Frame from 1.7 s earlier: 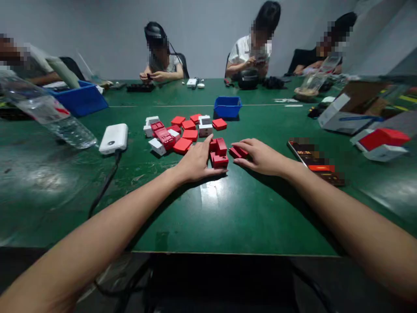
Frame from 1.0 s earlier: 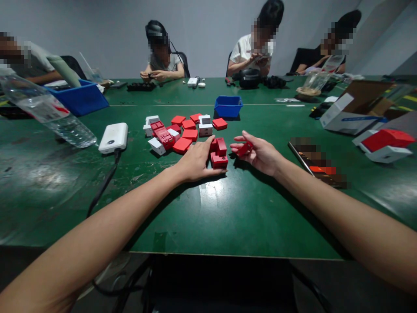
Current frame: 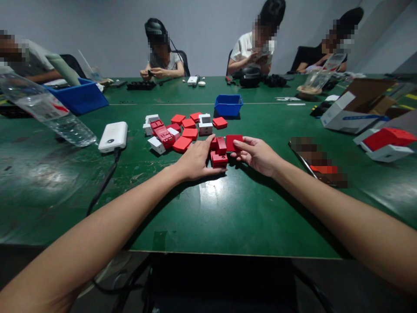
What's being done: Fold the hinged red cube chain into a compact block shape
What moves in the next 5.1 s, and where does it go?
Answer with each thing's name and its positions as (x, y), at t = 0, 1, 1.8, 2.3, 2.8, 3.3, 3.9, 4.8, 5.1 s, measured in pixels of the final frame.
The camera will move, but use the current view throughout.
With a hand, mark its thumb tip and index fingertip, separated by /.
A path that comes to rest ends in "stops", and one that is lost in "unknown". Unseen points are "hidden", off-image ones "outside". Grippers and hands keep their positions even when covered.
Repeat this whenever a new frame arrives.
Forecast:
right hand: (231, 143)/(233, 141) (238, 141)/(236, 139) (234, 155)/(240, 145) (235, 141)/(240, 139) (232, 146)/(237, 135) (234, 154)/(234, 142) (229, 147)/(229, 142) (239, 152)/(236, 137) (232, 147)/(235, 135)

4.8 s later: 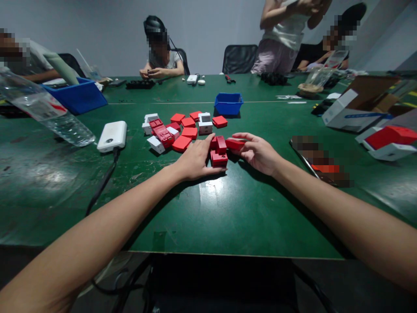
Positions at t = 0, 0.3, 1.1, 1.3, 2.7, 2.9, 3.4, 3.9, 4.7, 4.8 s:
flat red puzzle piece: (235, 144) (234, 145) (239, 145) (239, 146) (239, 141) (238, 143) (236, 141) (239, 137) (243, 144) (243, 143)
right hand: (239, 151)/(236, 136) (232, 146)/(235, 134) (231, 154)/(237, 144) (231, 153)/(237, 142) (243, 149)/(240, 138) (241, 148)/(240, 139) (230, 146)/(232, 139) (231, 147)/(231, 138) (232, 151)/(235, 138) (232, 151)/(234, 138)

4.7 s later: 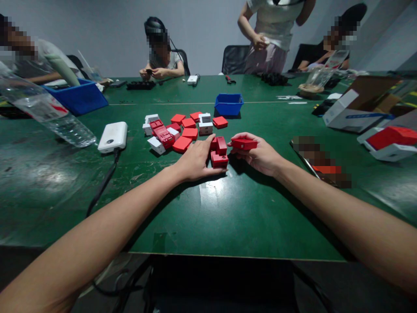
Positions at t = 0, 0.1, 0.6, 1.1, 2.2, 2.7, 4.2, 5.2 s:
flat red puzzle piece: (244, 144) (244, 143) (243, 137) (231, 138) (236, 141) (239, 141) (238, 144) (238, 139)
right hand: (232, 152)/(235, 139) (232, 151)/(235, 139) (231, 143)/(231, 143) (232, 146)/(231, 135) (231, 152)/(234, 139) (236, 153)/(236, 138) (234, 153)/(233, 141) (230, 145)/(237, 141)

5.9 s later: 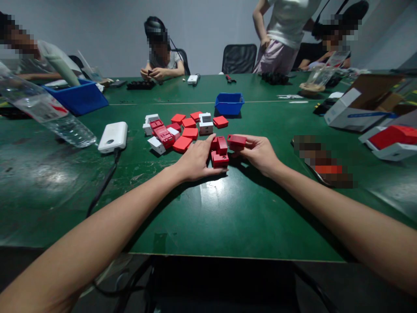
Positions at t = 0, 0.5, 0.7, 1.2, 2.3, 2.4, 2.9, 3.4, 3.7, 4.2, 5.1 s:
right hand: (230, 150)/(228, 138) (231, 148)/(232, 135) (231, 152)/(233, 135) (230, 157)/(229, 136) (233, 156)/(234, 137) (235, 156)/(235, 137) (242, 153)/(237, 132) (242, 153)/(236, 132) (240, 154)/(236, 132) (235, 150)/(237, 132) (249, 146)/(239, 135)

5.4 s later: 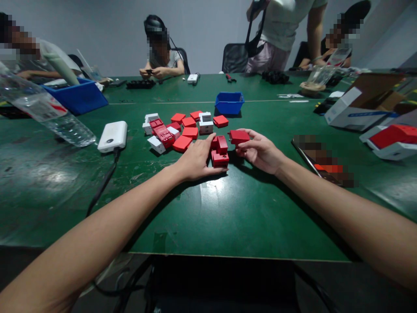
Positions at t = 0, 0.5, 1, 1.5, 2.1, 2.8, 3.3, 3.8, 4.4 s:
right hand: (239, 148)/(240, 132) (236, 136)/(238, 138) (247, 127)/(239, 143) (236, 138)/(236, 140) (234, 141)/(238, 137) (237, 147)/(241, 137) (233, 152)/(234, 139) stops

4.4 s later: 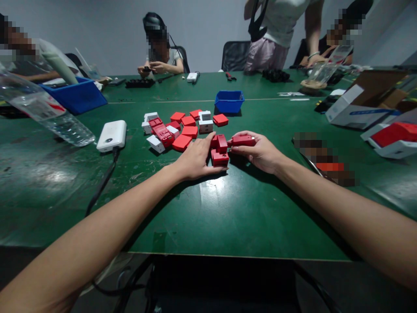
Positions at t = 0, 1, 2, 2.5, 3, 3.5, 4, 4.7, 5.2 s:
flat red puzzle piece: (243, 140) (239, 138) (236, 136) (233, 140) (235, 137) (232, 143) (232, 145) (239, 143) (236, 153)
right hand: (232, 150)/(235, 138) (231, 145)/(235, 138) (234, 138)/(235, 136) (233, 146)/(238, 133) (232, 147)/(238, 128) (232, 151)/(234, 132) (230, 157)/(229, 140) (233, 153)/(237, 144) (233, 156)/(232, 150)

